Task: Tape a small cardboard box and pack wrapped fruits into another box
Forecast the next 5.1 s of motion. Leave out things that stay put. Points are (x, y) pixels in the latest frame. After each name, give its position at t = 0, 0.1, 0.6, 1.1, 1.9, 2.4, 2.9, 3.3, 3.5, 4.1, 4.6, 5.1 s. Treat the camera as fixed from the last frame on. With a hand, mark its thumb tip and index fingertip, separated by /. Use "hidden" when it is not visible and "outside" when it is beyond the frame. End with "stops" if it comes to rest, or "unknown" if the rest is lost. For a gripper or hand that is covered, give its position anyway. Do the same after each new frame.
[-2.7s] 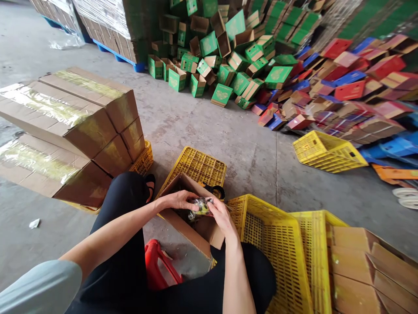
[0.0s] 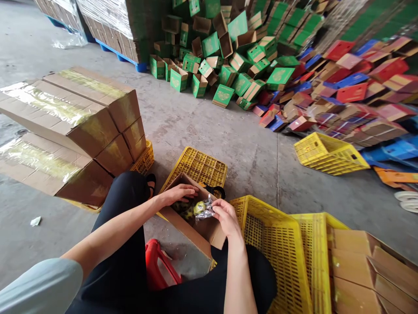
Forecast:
plastic-wrapped green fruit: (202, 208) (202, 209) (196, 200) (197, 199) (197, 199) (197, 196) (197, 200) (201, 198) (200, 200) stops
left hand: (197, 191)/(199, 191) (199, 196)/(202, 194) (197, 194)/(195, 197) (196, 194)/(195, 197) (197, 194)/(195, 196) (196, 191)/(194, 194) (197, 201)/(198, 195) (199, 200)/(199, 188) (199, 193)/(195, 192) (199, 188)/(199, 186) (199, 196)/(194, 201) (200, 204)/(202, 198)
right hand: (212, 206)/(213, 206) (213, 205)/(215, 205) (216, 198)/(214, 194) (216, 196)/(218, 201) (218, 195)/(215, 194) (220, 211)/(236, 202) (227, 197)/(233, 190) (211, 195)/(208, 194) (213, 195)/(210, 195) (210, 197)/(208, 194) (207, 199)/(208, 189) (210, 196)/(206, 196)

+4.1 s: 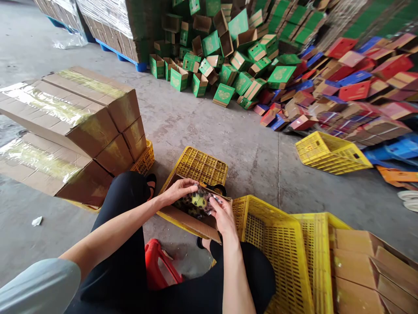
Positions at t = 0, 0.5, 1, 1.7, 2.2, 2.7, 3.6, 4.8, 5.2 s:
left hand: (199, 188)/(200, 186) (200, 196)/(195, 201) (200, 204)/(202, 197) (195, 197)/(197, 189) (194, 199)/(197, 193) (194, 199)/(197, 193) (199, 204)/(200, 201) (191, 197)/(193, 198) (197, 190)/(196, 192)
right hand: (210, 197)/(209, 194) (207, 199)/(209, 188) (210, 196)/(206, 196) (218, 200)/(213, 196) (202, 215)/(202, 207) (207, 206)/(201, 208) (210, 203)/(207, 199) (210, 207)/(205, 201) (209, 203)/(209, 199)

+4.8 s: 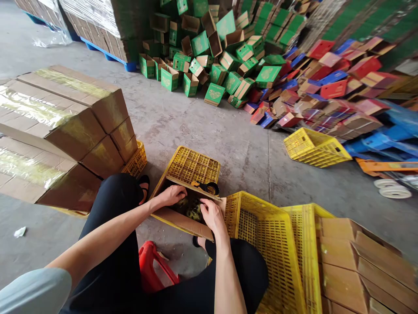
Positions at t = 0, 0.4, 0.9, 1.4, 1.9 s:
left hand: (184, 196)/(186, 197) (189, 189)/(188, 190) (191, 195)/(191, 192) (191, 191)/(193, 193) (191, 192)/(186, 200)

